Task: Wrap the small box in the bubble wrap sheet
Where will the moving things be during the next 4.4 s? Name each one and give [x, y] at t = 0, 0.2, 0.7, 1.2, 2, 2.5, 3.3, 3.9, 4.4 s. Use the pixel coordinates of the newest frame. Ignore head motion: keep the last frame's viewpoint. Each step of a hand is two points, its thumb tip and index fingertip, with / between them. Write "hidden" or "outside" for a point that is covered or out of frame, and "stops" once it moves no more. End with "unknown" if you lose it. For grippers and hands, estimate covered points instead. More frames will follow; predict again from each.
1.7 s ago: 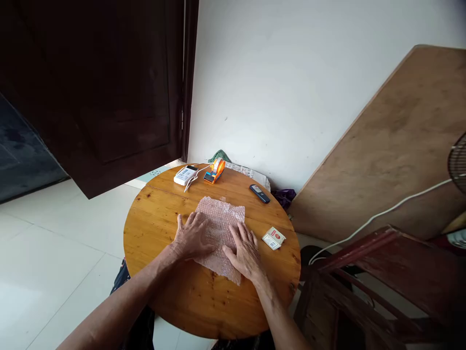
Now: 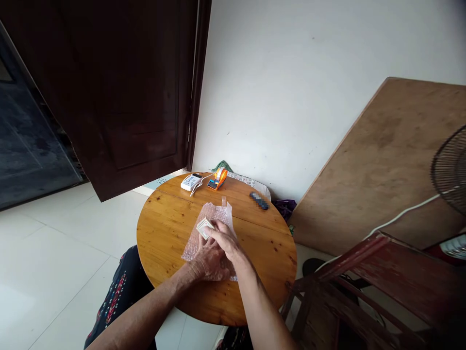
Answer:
pink bubble wrap sheet: [211, 238] [211, 238] [211, 238] [211, 238] [217, 236] [224, 223] [224, 231] [219, 226] [211, 229]
small white box with red print: [205, 228] [230, 230] [226, 233] [222, 233] [221, 235] [221, 238] [221, 244] hidden hidden
left hand: [231, 274]/[235, 246] [232, 276]/[235, 250] [210, 263]/[212, 242] [211, 262]/[212, 239] [201, 277]/[211, 259] [215, 231]/[215, 231] [220, 239]/[214, 238] [218, 237]/[214, 235] [193, 236]/[187, 231]
right hand: [208, 229]/[209, 227] [224, 231]/[226, 225] [226, 239]/[228, 226] [225, 241]/[224, 225] [230, 274]/[223, 266] [230, 240]/[230, 238] [230, 242]/[234, 252] [220, 247]/[218, 241] [218, 247]/[212, 238]

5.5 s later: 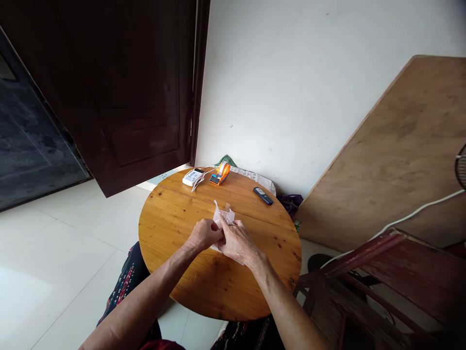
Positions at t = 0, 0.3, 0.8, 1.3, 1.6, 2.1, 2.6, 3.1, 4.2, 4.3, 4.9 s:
pink bubble wrap sheet: [222, 224] [225, 228] [230, 237] [226, 232] [224, 227] [223, 227] [224, 225] [224, 227] [220, 237] stops
left hand: [218, 233]/[218, 235] [217, 237]/[222, 244] [219, 239]/[220, 243] [220, 241]/[222, 242] [221, 240]/[223, 243] [222, 239]/[221, 227] [221, 240]/[229, 231] [222, 241]/[226, 242] [219, 237]/[216, 232] [216, 236]/[216, 233] [216, 241]/[218, 234]
right hand: [217, 240]/[214, 218] [220, 241]/[218, 218] [240, 246]/[244, 239] [231, 236]/[231, 232] [226, 230]/[227, 226] [227, 241]/[223, 224] [230, 231]/[223, 232] [228, 218]/[230, 219] [223, 234]/[214, 230] [225, 240]/[213, 232] [225, 242]/[216, 237]

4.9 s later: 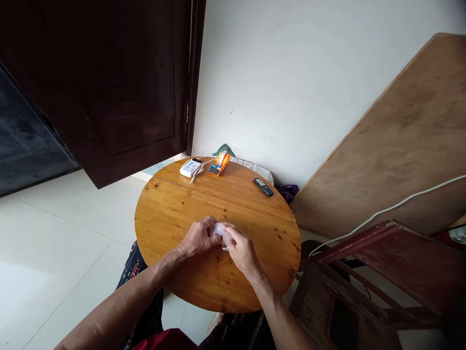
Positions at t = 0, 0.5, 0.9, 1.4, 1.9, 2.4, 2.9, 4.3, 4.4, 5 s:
left hand: [218, 233]/[219, 226] [220, 235]/[217, 231] [222, 233]/[220, 226] [223, 230]/[220, 222] [219, 227]/[219, 223] [216, 235]/[218, 225] [217, 235]/[220, 227] [216, 234]/[220, 229] [216, 234]/[220, 229] [209, 246]/[214, 237]
right hand: [227, 235]/[218, 230] [220, 228]/[216, 228] [216, 236]/[213, 223] [222, 217]/[221, 221] [223, 221]/[221, 226] [225, 222]/[220, 223] [227, 221]/[221, 224] [222, 235]/[217, 234] [222, 235]/[217, 235] [243, 248]/[240, 242]

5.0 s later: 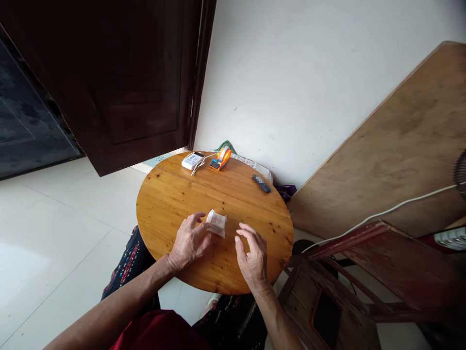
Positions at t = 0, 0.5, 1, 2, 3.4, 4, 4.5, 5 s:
left hand: [207, 234]/[212, 227] [202, 234]/[209, 229] [211, 230]/[217, 221] [215, 220]/[219, 218] [215, 223]/[220, 221] [219, 220]/[222, 219] [218, 221]/[220, 217] [216, 223]/[220, 217]
right hand: [239, 237]/[236, 232] [232, 235]/[231, 227] [230, 212]/[230, 208] [224, 216]/[217, 210] [233, 204]/[232, 214] [223, 206]/[224, 211] [225, 222]/[221, 225] [238, 263]/[234, 254]

